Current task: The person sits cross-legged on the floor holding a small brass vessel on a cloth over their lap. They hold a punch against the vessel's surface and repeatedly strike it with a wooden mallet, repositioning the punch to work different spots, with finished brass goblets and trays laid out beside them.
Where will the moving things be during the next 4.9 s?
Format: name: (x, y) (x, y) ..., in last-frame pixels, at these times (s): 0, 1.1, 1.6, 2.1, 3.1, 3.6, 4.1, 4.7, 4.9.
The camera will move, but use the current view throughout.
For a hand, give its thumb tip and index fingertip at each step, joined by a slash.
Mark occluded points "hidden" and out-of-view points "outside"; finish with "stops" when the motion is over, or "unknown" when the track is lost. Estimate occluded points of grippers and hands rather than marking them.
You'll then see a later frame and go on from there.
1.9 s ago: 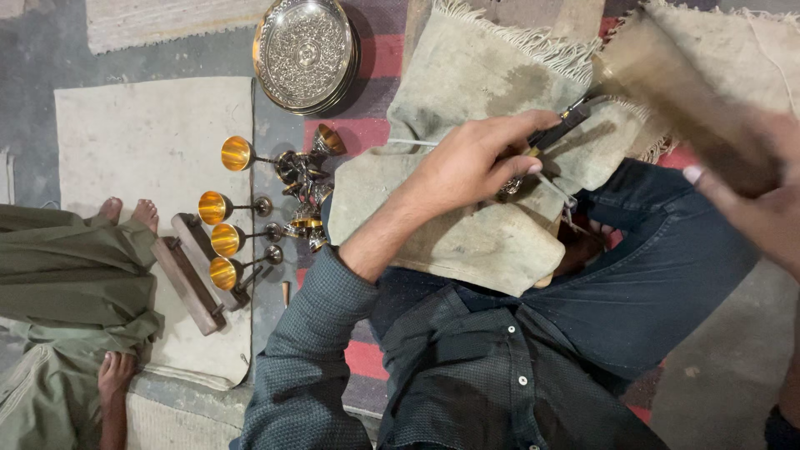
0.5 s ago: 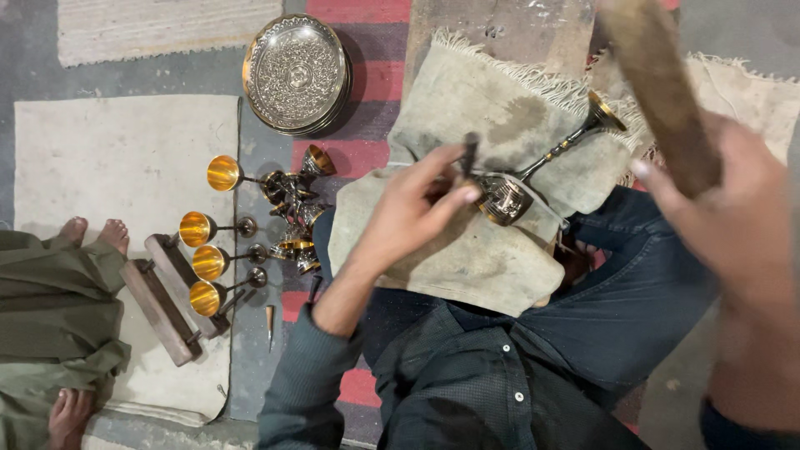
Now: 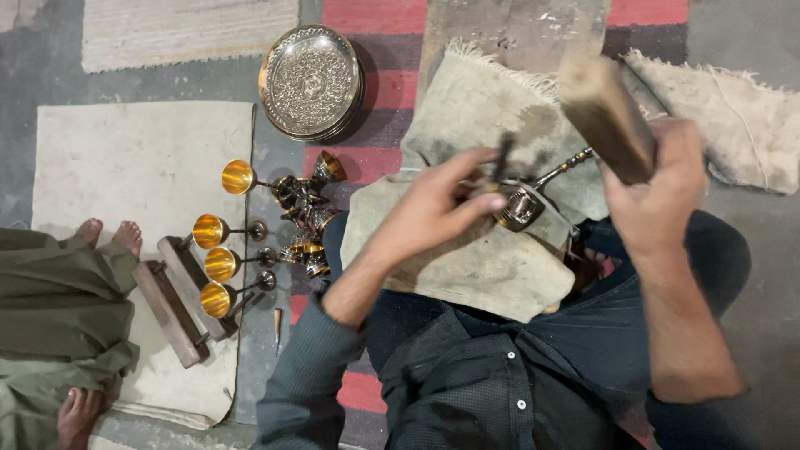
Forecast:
wooden mallet stick: (609, 121) (663, 205) (717, 200) (724, 188) (771, 186) (734, 156) (672, 160) (776, 166) (705, 153)
dark-handled engraving punch: (500, 162) (576, 186) (580, 181) (563, 166) (577, 171) (579, 169) stops
left hand: (500, 204)/(500, 154) (558, 208)/(590, 172) (559, 204)/(593, 169) (544, 196)/(566, 154) (559, 201)/(584, 156) (559, 201)/(581, 157) stops
right hand: (610, 154)/(644, 143) (652, 247)/(683, 229) (659, 249)/(689, 239) (683, 243)/(721, 238) (690, 216)/(715, 210) (705, 218)/(741, 194) (686, 208)/(715, 179) (690, 202)/(735, 171) (687, 201)/(719, 181)

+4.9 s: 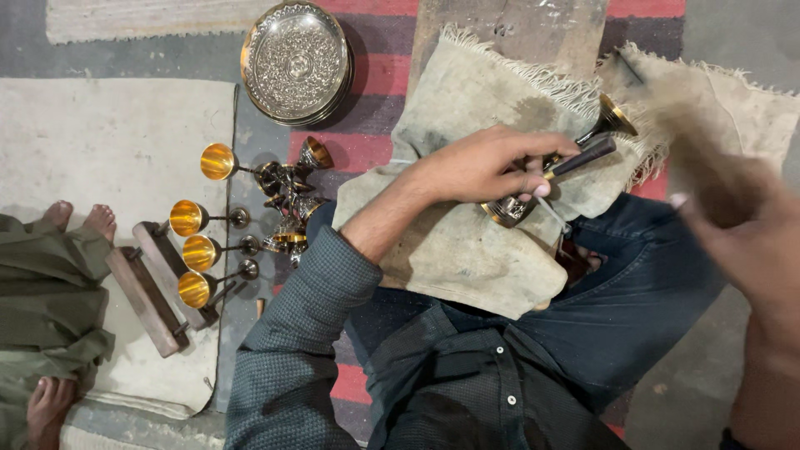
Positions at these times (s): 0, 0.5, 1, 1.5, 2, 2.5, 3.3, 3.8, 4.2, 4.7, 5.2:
wooden mallet stick: (700, 153) (764, 166) (685, 266) (555, 381) (555, 381) (555, 381) (653, 335) (741, 252) (650, 184) (720, 182) (682, 212)
dark-handled engraving punch: (575, 161) (576, 161) (512, 147) (481, 100) (545, 99) (450, 80) (541, 173) (536, 176) (537, 179) (542, 181) (523, 162)
left hand: (552, 189)/(579, 149) (554, 189)/(581, 150) (507, 173)/(522, 130) (482, 108)/(503, 70) (557, 95)/(574, 64) (455, 105)/(460, 71) (530, 198)/(551, 153) (523, 201)/(543, 158) (523, 203)/(543, 162) (525, 206)/(548, 163) (524, 195)/(538, 146)
right hand: (676, 198)/(707, 179) (675, 210)/(707, 186) (648, 316)/(689, 296) (605, 204)/(650, 173) (600, 111)/(615, 111) (617, 251)/(649, 227) (611, 368)/(628, 345) (684, 247)/(698, 251) (675, 234)/(703, 217) (676, 238)/(718, 207) (697, 254)/(732, 201)

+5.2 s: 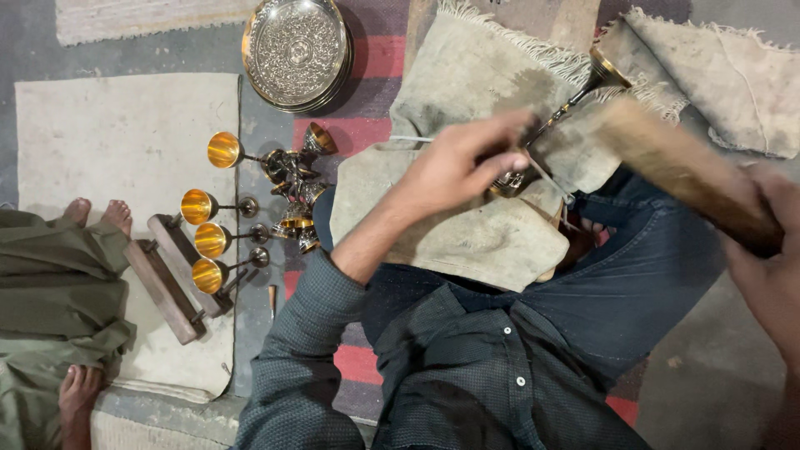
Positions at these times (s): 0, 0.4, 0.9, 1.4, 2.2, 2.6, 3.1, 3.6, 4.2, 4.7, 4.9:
wooden mallet stick: (688, 172) (675, 136) (654, 116) (693, 83) (768, 151) (675, 125) (754, 123) (716, 195) (676, 159) (762, 200) (697, 161)
dark-handled engraving punch: (525, 135) (539, 139) (541, 137) (547, 136) (551, 141) (553, 143) (557, 146) (574, 155) (578, 151) (581, 146) (565, 132)
left hand: (527, 169)/(540, 118) (529, 170)/(540, 117) (534, 166)/(546, 112) (538, 168)/(551, 114) (541, 171)/(558, 119) (542, 175)/(563, 122) (543, 176)/(567, 125) (552, 177)/(586, 129) (556, 175)/(591, 130) (557, 174)/(591, 128) (550, 166)/(572, 116)
right hand: (708, 223)/(744, 165) (701, 202)/(739, 152) (681, 160)/(694, 131) (679, 144)/(697, 119) (701, 140)/(711, 136) (719, 144)/(725, 166) (726, 175)/(736, 179) (707, 247)/(756, 231) (697, 212)/(726, 198) (698, 213)/(728, 203) (704, 221)/(740, 198)

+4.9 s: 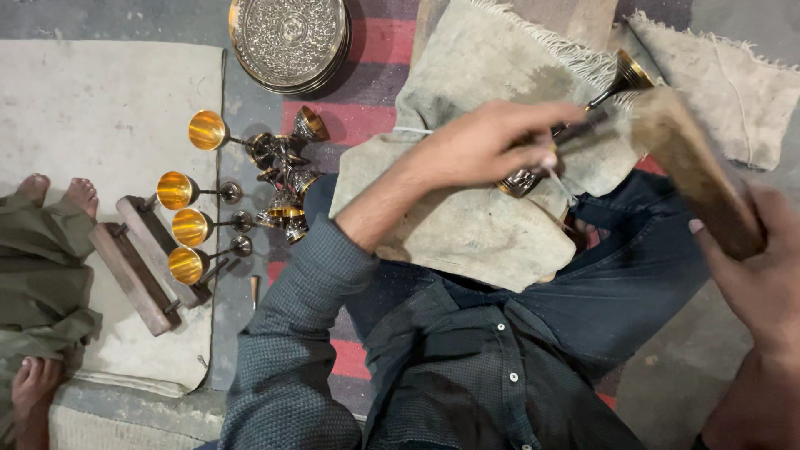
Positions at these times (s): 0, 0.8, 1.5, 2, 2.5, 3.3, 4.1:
wooden mallet stick: (698, 169) (676, 130) (708, 140) (792, 191) (795, 182) (732, 170) (738, 168)
dark-handled engraving punch: (570, 131) (569, 138) (579, 146) (590, 148) stops
left hand: (552, 166)/(579, 116) (550, 173)/(579, 117) (558, 176)/(594, 121) (563, 179)/(605, 129) (561, 175)/(607, 132) (562, 176)/(606, 137) (558, 172)/(598, 140)
right hand: (690, 226)/(725, 205) (703, 179)/(725, 161) (724, 178)/(737, 187) (728, 191)/(749, 181) (725, 208)/(757, 192) (718, 207)/(741, 199) (736, 215)/(756, 212)

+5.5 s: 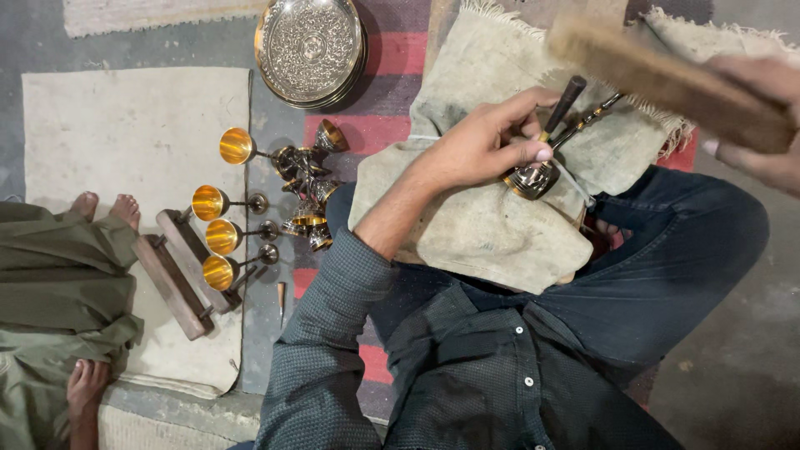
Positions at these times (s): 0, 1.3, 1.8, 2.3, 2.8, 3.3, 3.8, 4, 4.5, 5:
wooden mallet stick: (672, 85) (774, 95) (775, 96) (776, 94) (781, 150) (799, 162) (736, 145) (721, 168) (739, 134) (683, 108)
dark-handled engraving punch: (560, 110) (567, 119) (570, 120) (575, 123) (574, 128) (574, 134) (557, 110) (579, 117) (582, 131) (582, 131)
left hand: (547, 154)/(564, 97) (549, 160)/(570, 104) (552, 162)/(574, 107) (554, 163)/(577, 109) (554, 166)/(578, 111) (550, 169)/(577, 117) (555, 155)/(570, 100) (565, 162)/(581, 104) (557, 166)/(589, 112) (557, 165)/(588, 112)
right hand: (683, 141)/(680, 68) (690, 135)/(692, 81) (694, 134)/(699, 74) (688, 133)/(707, 101) (693, 144)/(719, 111) (700, 161)/(732, 129) (708, 221)/(746, 195) (684, 243)/(722, 220) (680, 192)/(713, 183) (682, 177)/(701, 168)

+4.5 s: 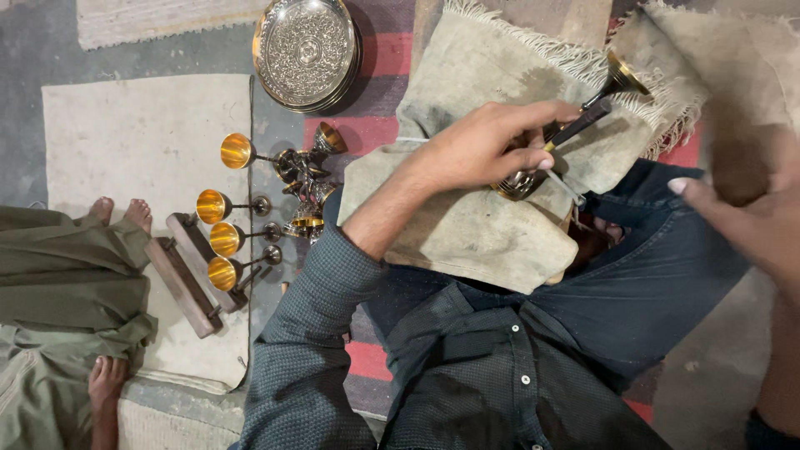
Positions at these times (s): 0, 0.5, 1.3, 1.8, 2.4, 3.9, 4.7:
wooden mallet stick: (744, 125) (685, 99) (757, 149) (774, 154) (777, 180) (730, 244) (758, 263)
dark-handled engraving punch: (574, 127) (574, 127) (577, 129) (580, 131) (581, 134) (600, 175) (599, 178)
left hand: (550, 163)/(580, 108) (549, 163)/(579, 108) (551, 163)/(582, 109) (550, 165)/(582, 114) (551, 170)/(585, 116) (559, 188)/(611, 163) (563, 194)/(614, 168)
right hand: (682, 186)/(717, 176) (685, 171)/(705, 160) (691, 155)/(718, 124) (699, 148)/(706, 140) (717, 163)/(736, 156) (633, 267)/(687, 245) (645, 275)/(704, 246)

